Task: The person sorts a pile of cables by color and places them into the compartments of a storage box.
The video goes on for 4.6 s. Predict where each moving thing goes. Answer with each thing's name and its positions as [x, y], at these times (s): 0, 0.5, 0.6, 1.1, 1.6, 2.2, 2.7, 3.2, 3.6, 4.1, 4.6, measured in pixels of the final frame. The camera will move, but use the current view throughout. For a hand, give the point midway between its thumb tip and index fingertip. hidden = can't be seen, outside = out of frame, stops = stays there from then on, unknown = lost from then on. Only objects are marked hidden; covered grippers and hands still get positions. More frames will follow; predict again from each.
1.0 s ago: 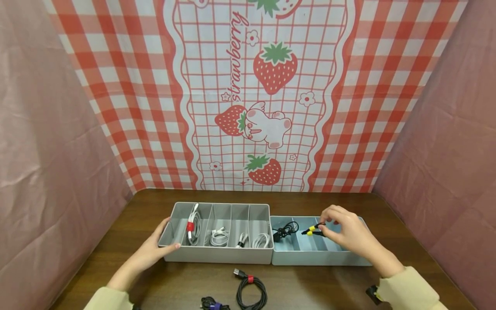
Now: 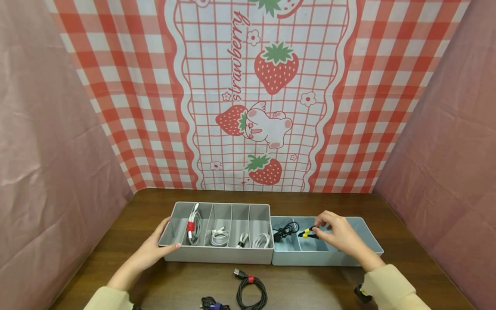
right hand: [317, 228] [315, 230] [315, 230] [315, 232] [316, 230] [316, 229] [313, 229] [309, 234] [302, 242] [290, 255] [280, 263]

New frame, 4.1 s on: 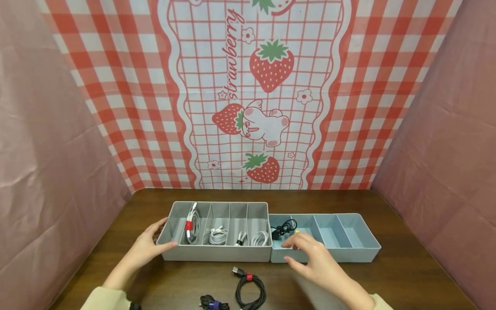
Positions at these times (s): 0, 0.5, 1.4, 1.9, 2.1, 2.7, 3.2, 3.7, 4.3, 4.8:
coiled black cable with red tie: [250, 290] [250, 290] [250, 290] [250, 291] [250, 291] [251, 291] [252, 291] [254, 290] [258, 286] [263, 277]
right hand: [287, 252] [277, 261] [264, 285] [262, 292] [262, 295] [265, 299] [267, 300] [266, 295] [267, 284] [272, 274]

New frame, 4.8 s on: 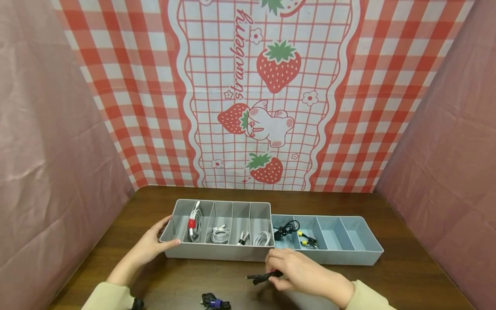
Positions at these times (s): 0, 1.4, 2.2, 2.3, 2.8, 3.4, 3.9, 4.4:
coiled black cable with red tie: [265, 276] [287, 252] [304, 238] [306, 238] [318, 233] [330, 229] [337, 226] [340, 227]
right hand: [274, 274] [296, 245] [312, 230] [314, 229] [325, 225] [338, 219] [347, 219] [349, 221]

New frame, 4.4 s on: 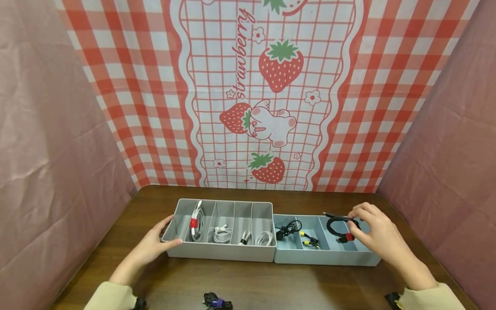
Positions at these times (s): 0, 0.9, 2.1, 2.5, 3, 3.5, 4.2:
coiled black cable with red tie: [343, 227] [340, 234] [336, 235] [336, 235] [337, 235] [338, 235] [332, 238]
right hand: [352, 221] [347, 228] [342, 225] [339, 223] [339, 224] [341, 221] [343, 219]

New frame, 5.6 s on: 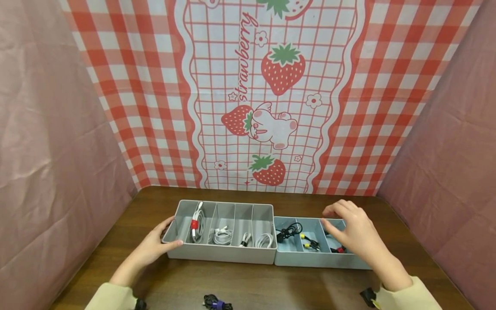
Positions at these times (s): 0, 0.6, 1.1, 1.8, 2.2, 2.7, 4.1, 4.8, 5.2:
right hand: [326, 219] [309, 219] [293, 225] [270, 235] [258, 246] [243, 261] [219, 294] [229, 300] [234, 302]

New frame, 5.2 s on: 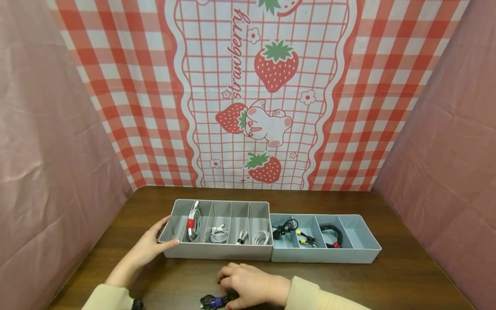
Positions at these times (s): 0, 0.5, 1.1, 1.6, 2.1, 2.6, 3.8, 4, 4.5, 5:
black cable with purple tie: [216, 301] [218, 298] [223, 297] [230, 294] [240, 285] [248, 277] [271, 252] [276, 247] [288, 235] [305, 226]
right hand: [231, 300] [231, 292] [235, 288] [240, 284] [249, 276] [259, 268] [282, 246] [287, 242] [299, 233] [316, 224]

